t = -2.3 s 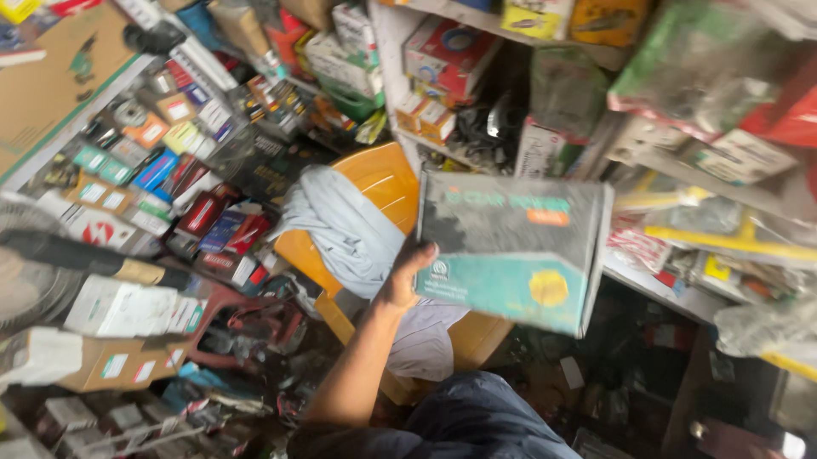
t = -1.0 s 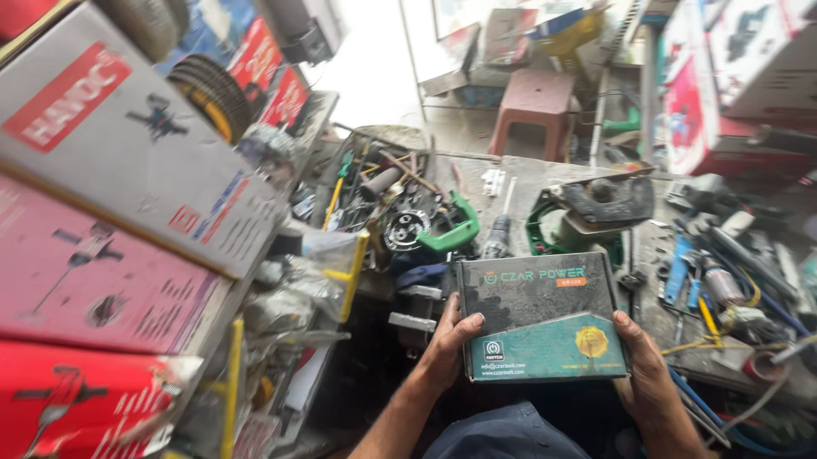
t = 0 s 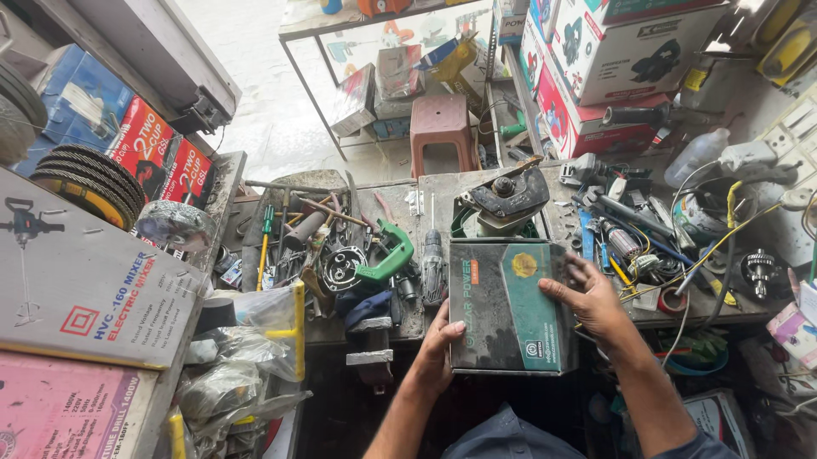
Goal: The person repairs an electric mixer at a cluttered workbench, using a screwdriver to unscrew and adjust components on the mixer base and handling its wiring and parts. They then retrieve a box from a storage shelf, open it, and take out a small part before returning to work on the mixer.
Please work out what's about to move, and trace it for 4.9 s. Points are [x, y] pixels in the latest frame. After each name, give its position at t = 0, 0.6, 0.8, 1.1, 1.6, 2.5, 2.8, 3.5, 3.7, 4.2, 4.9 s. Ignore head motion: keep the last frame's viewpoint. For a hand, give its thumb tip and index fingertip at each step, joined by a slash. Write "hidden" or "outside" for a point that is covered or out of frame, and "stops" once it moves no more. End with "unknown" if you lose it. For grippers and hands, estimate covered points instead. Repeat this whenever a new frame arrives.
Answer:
black and teal Czar Power cardboard box: [507, 307] [504, 277] [492, 275] [474, 281] [472, 277] [431, 283] [422, 278] [411, 296] [405, 299] [380, 292] [397, 300]
small blue part carton: hidden hidden hidden hidden [473, 244] [565, 260] [537, 280] hidden hidden hidden [523, 279]
left hand: [460, 326]/[470, 291] [439, 323]/[443, 284] [460, 350]/[442, 287] [456, 319]/[452, 300] [445, 316]/[451, 315] [387, 329]/[393, 324] [380, 328]/[385, 314] [353, 314]/[368, 287] [335, 304]/[355, 279] [331, 295]/[344, 283] [337, 294]/[326, 273]
right hand: [548, 284]/[565, 255] [539, 253]/[532, 219] [501, 241]/[500, 204] [454, 257]/[434, 221] [482, 263]/[482, 233] [561, 260]/[577, 259] [518, 277]/[536, 272] [474, 242]/[480, 213] [434, 240]/[429, 209] [406, 250]/[405, 214] [416, 250]/[413, 251]

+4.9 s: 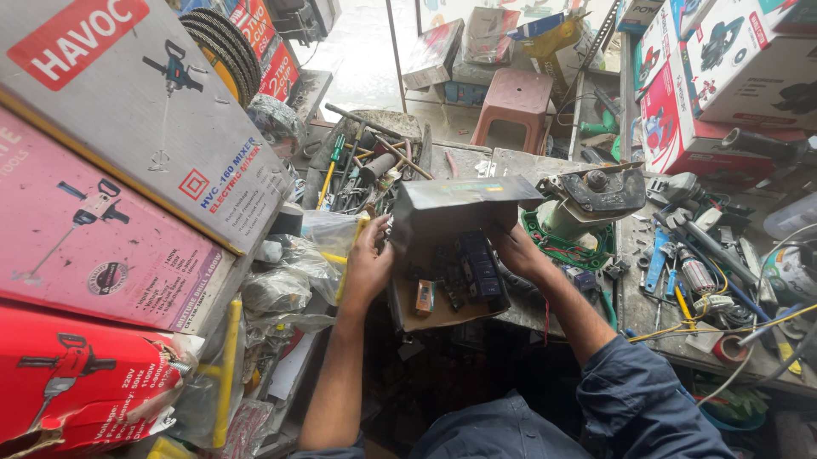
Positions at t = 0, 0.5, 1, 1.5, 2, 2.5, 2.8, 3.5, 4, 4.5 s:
black and teal Czar Power cardboard box: [449, 261] [449, 268] [455, 259] [454, 262] [454, 262] [444, 267] [446, 274] [450, 280] [450, 286] [445, 292]
left hand: [395, 237]/[390, 214] [387, 245]/[386, 232] [403, 241]/[405, 220] [412, 297]/[390, 220] [406, 251]/[391, 224] [399, 266]/[377, 225] [411, 283]/[388, 233] [405, 297]/[393, 263] [401, 295]/[395, 277] [401, 302]/[378, 286]
right hand: [482, 219]/[477, 219] [481, 238]/[475, 242] [488, 229]/[473, 229] [478, 241]/[465, 240] [479, 247]/[469, 254] [478, 273]/[475, 226] [523, 290]/[492, 243] [495, 281]/[483, 259] [506, 299]/[497, 291] [501, 304]/[494, 292]

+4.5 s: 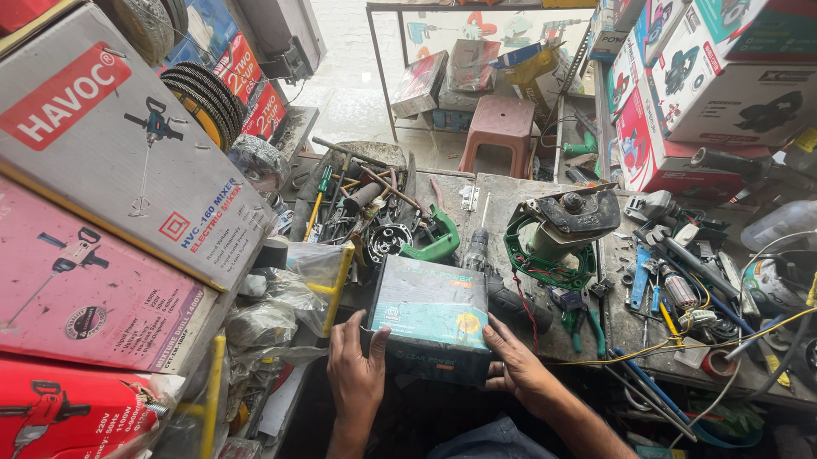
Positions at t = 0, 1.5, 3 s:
left hand: [387, 331]/[365, 315] [378, 327]/[368, 351] [404, 332]/[379, 285]
right hand: [488, 328]/[481, 316] [479, 342]/[471, 341] [464, 378]/[489, 302]

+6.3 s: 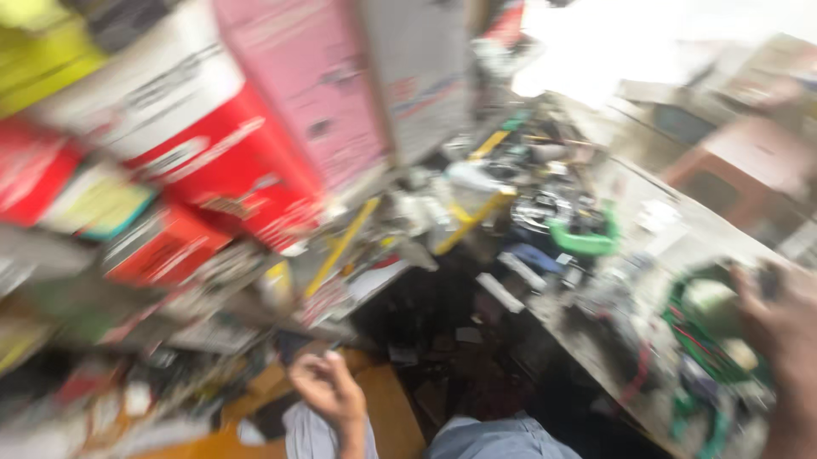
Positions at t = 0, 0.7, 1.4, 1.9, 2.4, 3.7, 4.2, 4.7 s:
small blue part carton: [711, 386] [711, 386] [711, 386] [702, 388] [715, 390] [756, 347] [734, 345] [717, 351]
left hand: [330, 348]/[310, 350] [689, 327]/[713, 289] [783, 351]/outside [749, 347]/outside [756, 350]/outside [728, 362]/[757, 342] [700, 356]/[737, 341] [694, 373]/[709, 352]
right hand: [729, 276]/[766, 275] [768, 276]/[769, 266] [814, 433]/[811, 425] [665, 392]/[710, 412] [678, 394]/[737, 408] [730, 386]/[760, 377] [722, 391]/[735, 376] [694, 372]/[725, 365]

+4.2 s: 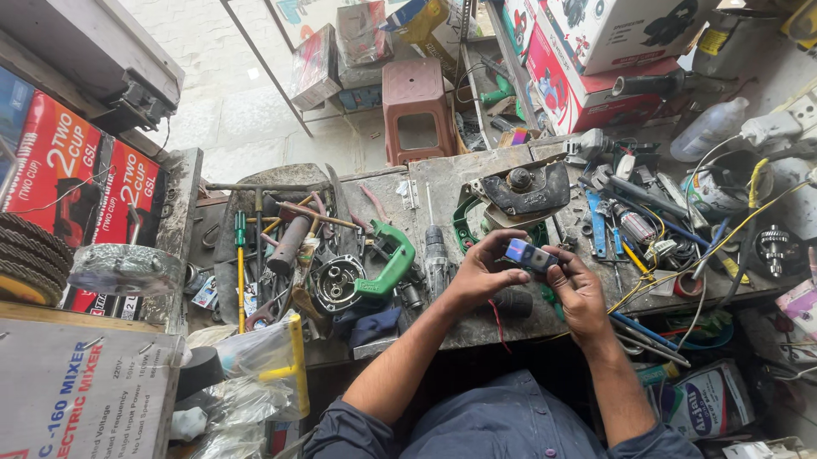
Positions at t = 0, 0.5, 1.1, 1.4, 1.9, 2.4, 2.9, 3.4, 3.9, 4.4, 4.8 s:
small blue part carton: [529, 256] [527, 270] [526, 272] [529, 274] [531, 275] [532, 275] [533, 276] [530, 280] [532, 296] [539, 306] [537, 297]
left hand: [523, 275]/[524, 240] [531, 282]/[522, 260] [529, 286]/[535, 258] [535, 292]/[534, 259] [528, 285]/[538, 264] [523, 289]/[535, 268] [541, 296]/[535, 260] [543, 305]/[539, 268] [536, 320]/[548, 287] [549, 332]/[556, 293] [544, 319]/[557, 274]
right hand: [550, 270]/[543, 252] [530, 278]/[535, 254] [542, 277]/[543, 257] [541, 278]/[539, 259] [536, 284]/[538, 266] [533, 280]/[538, 268] [569, 275]/[552, 270] [552, 279]/[550, 270] [543, 306]/[548, 292] [562, 292]/[556, 305] [557, 289]/[553, 284]

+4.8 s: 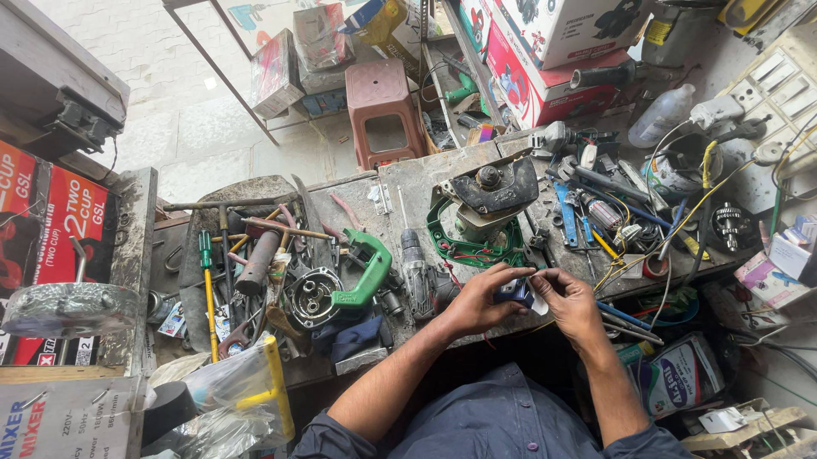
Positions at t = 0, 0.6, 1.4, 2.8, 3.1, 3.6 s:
small blue part carton: [516, 292] [509, 278] [523, 293] [502, 362] hidden hidden
small black switch: hidden hidden hidden [555, 272] [518, 280] [511, 272]
left hand: [524, 314]/[533, 268] [506, 294]/[520, 258] [526, 309]/[536, 273] [524, 318]/[515, 294] [516, 295]/[509, 271] [509, 287]/[507, 268]
right hand: [534, 282]/[530, 277] [515, 299]/[525, 260] [539, 279]/[521, 275] [576, 264]/[541, 265] [537, 276]/[512, 280] [513, 293]/[520, 264]

